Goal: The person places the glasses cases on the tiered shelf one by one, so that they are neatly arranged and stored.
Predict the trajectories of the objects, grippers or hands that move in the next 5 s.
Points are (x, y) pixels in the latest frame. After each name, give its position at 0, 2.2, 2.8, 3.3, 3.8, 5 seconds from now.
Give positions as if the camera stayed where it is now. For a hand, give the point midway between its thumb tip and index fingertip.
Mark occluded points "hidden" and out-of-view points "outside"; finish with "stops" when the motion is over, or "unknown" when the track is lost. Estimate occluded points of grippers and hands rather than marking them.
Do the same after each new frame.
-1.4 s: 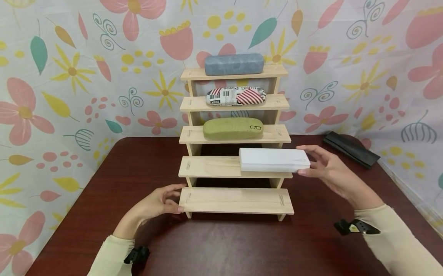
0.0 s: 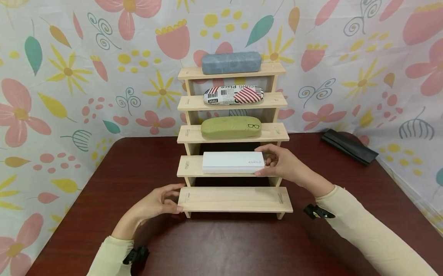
black glasses case: (350, 146) (350, 147) (348, 146) (348, 144) (344, 142) (329, 173)
right hand: (263, 162) (372, 157) (369, 154) (376, 150) (374, 150) (364, 176)

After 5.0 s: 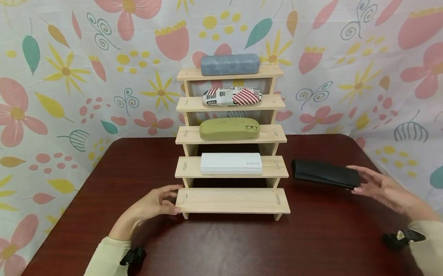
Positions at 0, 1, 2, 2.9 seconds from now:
black glasses case: (326, 174) (316, 197) (258, 203) hidden
right hand: (360, 177) (351, 193) (294, 200) unknown

